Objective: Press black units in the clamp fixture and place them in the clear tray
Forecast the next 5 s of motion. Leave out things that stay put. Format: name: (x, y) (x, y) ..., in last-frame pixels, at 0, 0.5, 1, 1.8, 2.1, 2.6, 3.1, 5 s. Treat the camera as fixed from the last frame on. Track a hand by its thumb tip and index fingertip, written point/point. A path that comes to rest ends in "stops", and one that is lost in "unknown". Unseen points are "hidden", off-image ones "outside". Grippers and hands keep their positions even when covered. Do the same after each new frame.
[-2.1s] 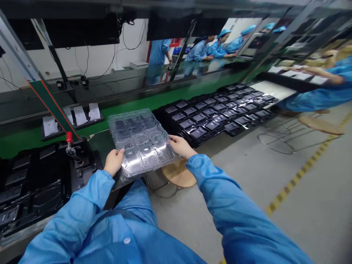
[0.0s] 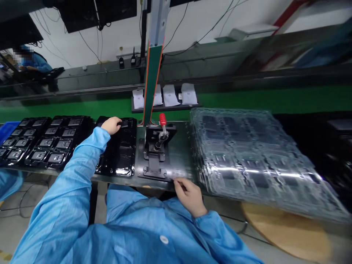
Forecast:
black rectangular unit: (123, 123) (124, 124) (122, 124) (143, 159) (156, 177) (157, 170) (155, 169) (157, 164)
left hand: (120, 126)/(122, 122) (121, 129)/(122, 124) (121, 125)/(120, 124) (145, 160)/(138, 160) (157, 172)/(149, 175) (153, 164)/(148, 169) (153, 164)/(146, 166) (111, 203)/(113, 192)
right hand: (175, 182)/(173, 183) (176, 182)/(173, 181) (176, 182)/(173, 181) (169, 184)/(167, 178) (156, 186)/(155, 173) (156, 177)/(155, 166) (155, 176)/(155, 166) (164, 110)/(163, 116)

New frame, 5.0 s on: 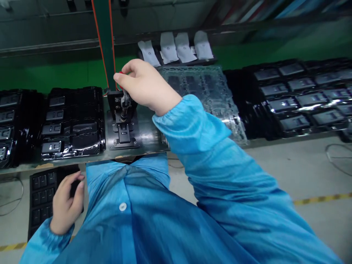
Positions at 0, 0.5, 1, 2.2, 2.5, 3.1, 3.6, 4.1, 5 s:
black rectangular unit: (124, 134) (124, 134) (124, 134) (124, 134) (124, 134) (125, 136) (123, 138) (132, 155) (216, 84)
red-handled clamp lever: (121, 78) (136, 114) hidden hidden (122, 76) (120, 83) stops
left hand: (82, 183)/(82, 173) (106, 145)/(105, 129) (135, 98)/(138, 88) (136, 149)/(134, 134) (118, 134)/(116, 128) (121, 133)/(118, 132) (122, 132)/(117, 129) (133, 151)/(126, 142) (141, 163)/(136, 153)
right hand: (119, 64)/(122, 76) (127, 105)/(119, 113) (117, 97)/(116, 114) (105, 146)/(110, 142) (126, 57)/(117, 83) (145, 127)/(142, 134) (140, 146)/(139, 151) (137, 145)/(136, 141) (221, 82)/(224, 77)

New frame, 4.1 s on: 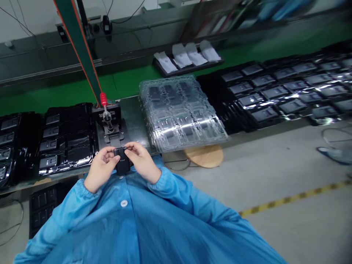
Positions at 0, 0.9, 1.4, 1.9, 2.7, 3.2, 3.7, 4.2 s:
black rectangular unit: (122, 161) (188, 91) (184, 83) (184, 86) (188, 83) (184, 86) stops
black rectangular unit: (48, 162) (48, 162) (48, 162) (48, 162) (48, 162) (48, 162) (53, 160) (54, 158)
left hand: (121, 156)/(116, 149) (131, 167)/(127, 158) unknown
right hand: (125, 151)/(125, 147) (192, 89)/(194, 85) (190, 79)/(190, 77) (190, 81)/(189, 82) (197, 88)/(193, 81) (150, 171)/(148, 171) (130, 173)/(129, 174) (125, 175)/(125, 176)

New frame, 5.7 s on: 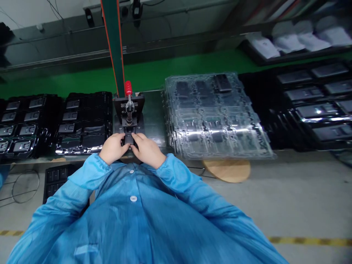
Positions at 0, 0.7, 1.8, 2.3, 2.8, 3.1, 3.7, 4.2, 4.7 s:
red-handled clamp lever: (128, 88) (128, 88) (127, 85) (128, 97) (129, 110) (130, 119) (126, 88) stops
left hand: (127, 144)/(127, 136) (129, 145)/(128, 137) (106, 167)/(109, 164) (131, 134)/(139, 123) (133, 146)/(145, 138) (116, 133)/(123, 117) (126, 139)/(124, 136) (129, 134)/(124, 134) (132, 135)/(126, 132)
right hand: (132, 146)/(132, 134) (135, 146)/(132, 134) (122, 85)/(124, 80) (122, 132)/(120, 138) unknown

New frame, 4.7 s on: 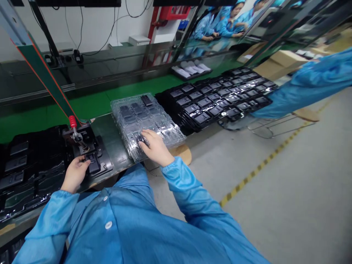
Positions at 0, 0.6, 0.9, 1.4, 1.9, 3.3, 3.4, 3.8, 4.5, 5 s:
black rectangular unit: (93, 164) (124, 162) (131, 157) (141, 107) (135, 108) hidden hidden (137, 107) stops
black rectangular unit: (12, 180) (12, 180) (12, 180) (12, 180) (12, 180) (22, 174) (37, 174) (80, 173) (94, 162) (92, 159)
left hand: (93, 159)/(88, 158) (123, 157)/(116, 152) (129, 153)/(123, 147) (105, 179)/(104, 176) (60, 199)/(63, 198) (29, 180)/(25, 166) (42, 180)/(36, 167) (86, 178)/(81, 167) (95, 167)/(93, 162) (90, 164)/(93, 164)
right hand: (140, 142)/(139, 133) (128, 154)/(128, 149) (133, 148)/(135, 145) (141, 101)/(142, 102) (137, 103)/(137, 104) unknown

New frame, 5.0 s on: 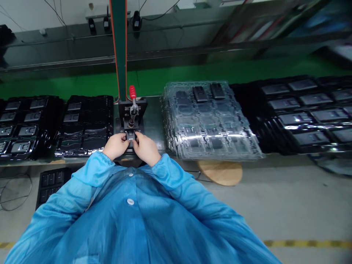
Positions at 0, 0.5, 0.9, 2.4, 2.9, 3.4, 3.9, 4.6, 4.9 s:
black rectangular unit: (130, 136) (131, 139) (131, 139) hidden hidden hidden (133, 140) (132, 141) (134, 147)
left hand: (128, 141)/(130, 141) (129, 146)/(129, 137) (129, 146)/(128, 135) (154, 130)/(156, 118) (151, 141)/(153, 137) (146, 148)/(148, 139) (129, 139)/(128, 136) (130, 138)/(127, 134) (133, 146)/(127, 138)

